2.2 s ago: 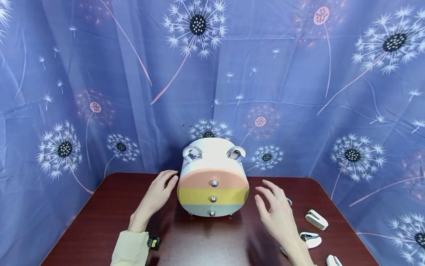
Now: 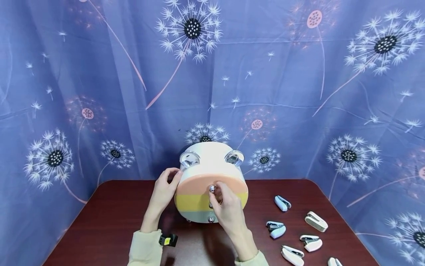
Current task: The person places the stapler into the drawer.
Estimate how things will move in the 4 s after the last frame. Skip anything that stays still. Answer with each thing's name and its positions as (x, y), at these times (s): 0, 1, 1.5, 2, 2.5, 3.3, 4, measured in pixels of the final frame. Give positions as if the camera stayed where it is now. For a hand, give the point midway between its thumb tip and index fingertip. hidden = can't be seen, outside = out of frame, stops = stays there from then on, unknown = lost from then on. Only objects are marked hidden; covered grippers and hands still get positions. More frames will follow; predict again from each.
peach drawer with silver knob: (212, 185) (213, 195) (213, 201) (214, 206) stops
right hand: (214, 190) (215, 206) (216, 214) (218, 221) (218, 227) (244, 223) (291, 222)

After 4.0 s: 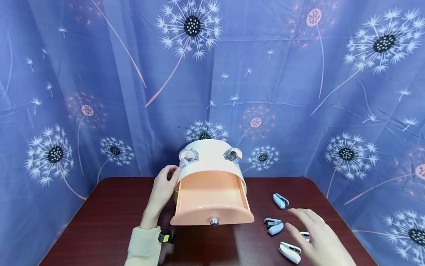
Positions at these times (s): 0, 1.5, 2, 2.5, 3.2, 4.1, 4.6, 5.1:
white mini stapler: hidden hidden hidden (319, 234) (273, 195) (223, 188) (211, 191) (202, 192)

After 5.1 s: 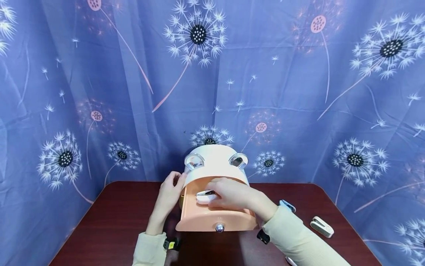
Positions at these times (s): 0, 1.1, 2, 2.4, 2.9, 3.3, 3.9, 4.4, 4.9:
white mini stapler: (297, 260) (297, 260) (297, 260) (297, 260) (297, 260) (294, 258) (295, 255) (293, 243) (285, 226)
right hand: (210, 201) (220, 190) (285, 211) (292, 232) (295, 252) (295, 256) (299, 259) (293, 247) (283, 226)

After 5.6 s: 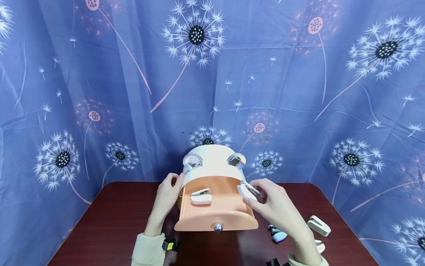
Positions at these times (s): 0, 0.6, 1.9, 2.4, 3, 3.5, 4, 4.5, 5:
white mini stapler: (248, 192) (227, 191) (221, 195) stops
right hand: (247, 194) (227, 196) (221, 200) (224, 192) (258, 188) (290, 210) (305, 231) (312, 247) (309, 249)

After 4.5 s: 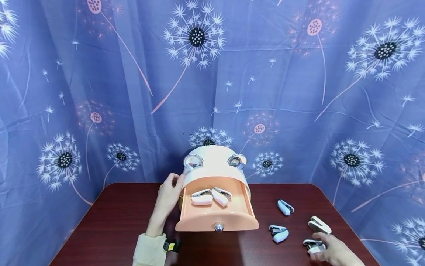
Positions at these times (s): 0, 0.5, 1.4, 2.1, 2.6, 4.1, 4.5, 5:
white mini stapler: (315, 247) (313, 247) (311, 246) (306, 228) (299, 222) (246, 197) (235, 201) (233, 205)
right hand: (312, 247) (310, 250) (311, 250) (305, 232) (298, 225) (246, 199) (238, 204) (237, 205)

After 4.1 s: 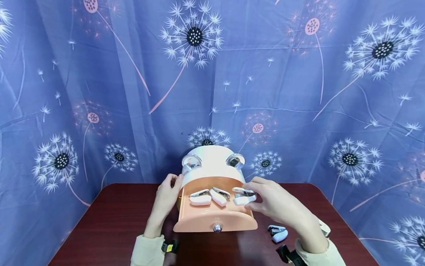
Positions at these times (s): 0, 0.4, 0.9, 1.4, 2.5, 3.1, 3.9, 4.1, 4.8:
peach drawer with silver knob: (216, 213) (216, 213) (216, 213) (216, 213) (216, 213) (216, 213) (215, 212) (214, 211) (215, 194)
white mini stapler: (244, 197) (233, 201) (231, 205) stops
right hand: (244, 199) (236, 204) (236, 205) (235, 207) (242, 197) (232, 219) (217, 229) (216, 229) (217, 204)

